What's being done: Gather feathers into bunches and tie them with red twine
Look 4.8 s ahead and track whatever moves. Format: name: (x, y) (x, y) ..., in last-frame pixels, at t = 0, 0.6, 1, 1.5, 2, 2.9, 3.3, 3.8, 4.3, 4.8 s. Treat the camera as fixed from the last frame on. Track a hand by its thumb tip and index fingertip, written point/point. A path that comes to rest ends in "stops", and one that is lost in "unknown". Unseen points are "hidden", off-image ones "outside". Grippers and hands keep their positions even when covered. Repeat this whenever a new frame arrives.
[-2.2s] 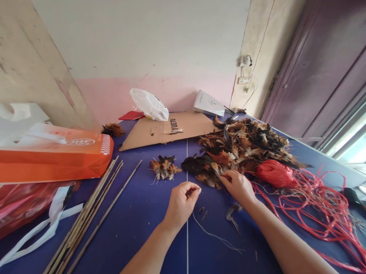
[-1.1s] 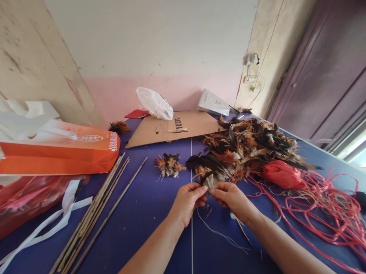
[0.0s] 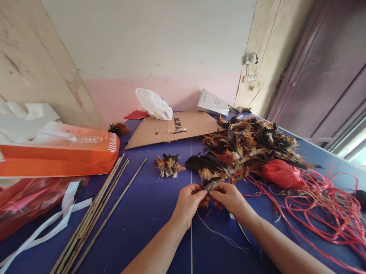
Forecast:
small bunch of brown feathers: (210, 181) (212, 179) (212, 180) (214, 180) (211, 180) (206, 178) (211, 179) (213, 178) (188, 166) (187, 167)
left hand: (209, 191)/(208, 191) (203, 185)/(201, 184) (209, 190)/(207, 191) (211, 193)/(209, 191) (214, 195)/(212, 194) (211, 193)/(212, 195) (215, 197)/(215, 201) (215, 195)/(215, 191) (196, 179)/(195, 179) (194, 179)/(192, 179)
right hand: (209, 191)/(210, 195) (212, 185)/(214, 193) (211, 189)/(213, 195) (211, 192)/(212, 194) (211, 190)/(215, 193) (210, 197)/(210, 195) (210, 191)/(212, 196) (210, 188)/(213, 194) (224, 174)/(222, 175) (218, 181)/(218, 184)

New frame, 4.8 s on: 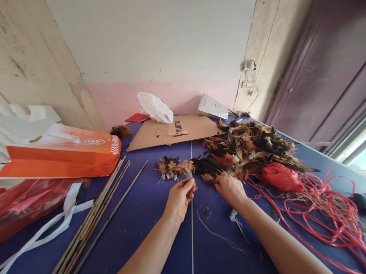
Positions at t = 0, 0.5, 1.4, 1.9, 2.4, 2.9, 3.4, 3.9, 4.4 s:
small bunch of brown feathers: (188, 169) (185, 169) (200, 154) (201, 154) (197, 154) (200, 154) (201, 155) (206, 157) (205, 176)
left hand: (195, 181)/(193, 181) (193, 180)/(192, 180) (205, 161)/(205, 162) (206, 160)/(206, 161) (203, 160)/(202, 160) (205, 161)/(203, 161) (206, 162)/(203, 162) (211, 168)/(208, 168) (207, 189)/(207, 189)
right hand: (218, 183)/(218, 186) (222, 179)/(220, 183) (221, 182)/(218, 182) (214, 183)/(214, 180) (217, 178)/(215, 179) (216, 182)/(213, 183) (227, 169)/(230, 171) (229, 169)/(234, 173) (209, 184)/(212, 189)

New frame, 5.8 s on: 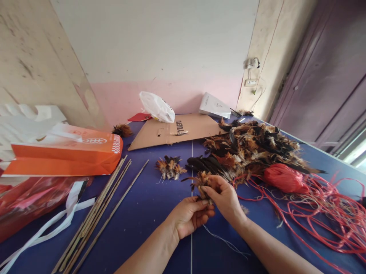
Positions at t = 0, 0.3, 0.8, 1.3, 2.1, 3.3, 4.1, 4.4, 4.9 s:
small bunch of brown feathers: (202, 183) (198, 181) (200, 180) (195, 178) (204, 182) (188, 175) (201, 155) (206, 152) (193, 149)
left hand: (209, 201)/(210, 202) (202, 193)/(202, 194) (204, 193)/(205, 194) (201, 191)/(200, 190) (207, 195)/(207, 198) (196, 187)/(196, 188) (207, 163)/(208, 164) (211, 159)/(211, 160) (199, 156)/(200, 157)
right hand: (205, 186)/(206, 180) (208, 184)/(208, 183) (206, 190)/(207, 194) (204, 191)/(202, 193) (206, 190)/(208, 196) (223, 185)/(221, 188) (230, 171)/(227, 174) (228, 174)/(225, 175) (224, 176)/(223, 178)

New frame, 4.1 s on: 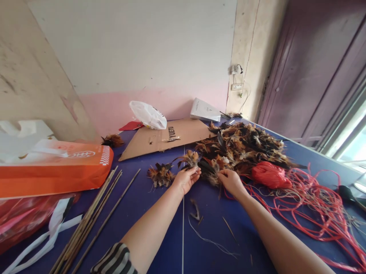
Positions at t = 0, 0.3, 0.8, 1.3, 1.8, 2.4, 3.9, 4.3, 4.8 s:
small bunch of brown feathers: (190, 160) (196, 157) (183, 154) (190, 152) (194, 159) (202, 164) (188, 185) (189, 186) (182, 184)
left hand: (197, 168)/(198, 168) (202, 163)/(202, 164) (190, 161)/(191, 162) (197, 160)/(197, 159) (200, 166)/(198, 165) (211, 170)/(210, 170) (192, 198)/(193, 201) (195, 201)/(195, 202) (188, 196)/(191, 198)
right hand: (219, 174)/(218, 176) (218, 176)/(215, 178) (215, 179)/(214, 180) (216, 178)/(217, 180) (219, 173)/(221, 178) (220, 169)/(222, 174) (195, 190)/(197, 195) (194, 191)/(194, 193) (191, 203)/(191, 200)

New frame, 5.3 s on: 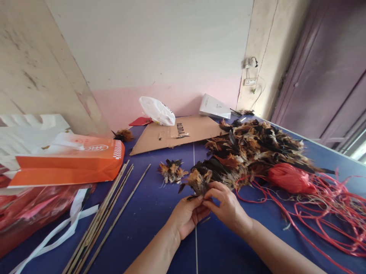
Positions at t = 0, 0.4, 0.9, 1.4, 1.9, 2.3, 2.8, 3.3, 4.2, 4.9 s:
small bunch of brown feathers: (198, 183) (200, 183) (196, 181) (200, 184) (207, 189) (212, 187) (210, 189) (208, 190) (187, 177) (184, 173)
left hand: (203, 196)/(205, 195) (206, 197)/(209, 201) (203, 195)/(207, 197) (205, 197)/(209, 203) (211, 201)/(214, 210) (207, 200)/(213, 203) (207, 200)/(212, 208) (208, 200)/(210, 208) (195, 189)/(196, 189) (192, 184)/(194, 183)
right hand: (207, 201)/(206, 201) (207, 194)/(211, 196) (207, 198)/(206, 189) (206, 202)/(206, 191) (208, 199)/(208, 203) (209, 195)/(208, 197) (207, 195)/(204, 195) (206, 196)/(203, 193) (232, 175)/(230, 176) (225, 183)/(227, 184)

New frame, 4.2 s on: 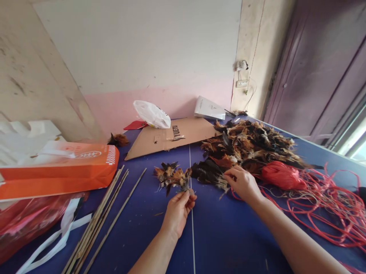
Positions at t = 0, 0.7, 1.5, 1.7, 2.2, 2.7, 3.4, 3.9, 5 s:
small bunch of brown feathers: (182, 180) (180, 176) (193, 161) (193, 161) (198, 163) (199, 163) (205, 164) (209, 173) (203, 175)
left hand: (191, 191)/(192, 191) (188, 187)/(190, 185) (201, 170)/(202, 169) (201, 170)/(201, 169) (204, 171)/(205, 171) (205, 172)/(206, 171) (213, 173)/(215, 174) (216, 186)/(217, 189) (208, 191)/(209, 195)
right hand: (227, 176)/(226, 177) (221, 184)/(223, 185) (224, 179)/(222, 182) (224, 179)/(222, 181) (225, 178)/(222, 175) (221, 181)/(219, 182) (224, 172)/(224, 174) (215, 183)/(219, 188) (210, 190)/(212, 193)

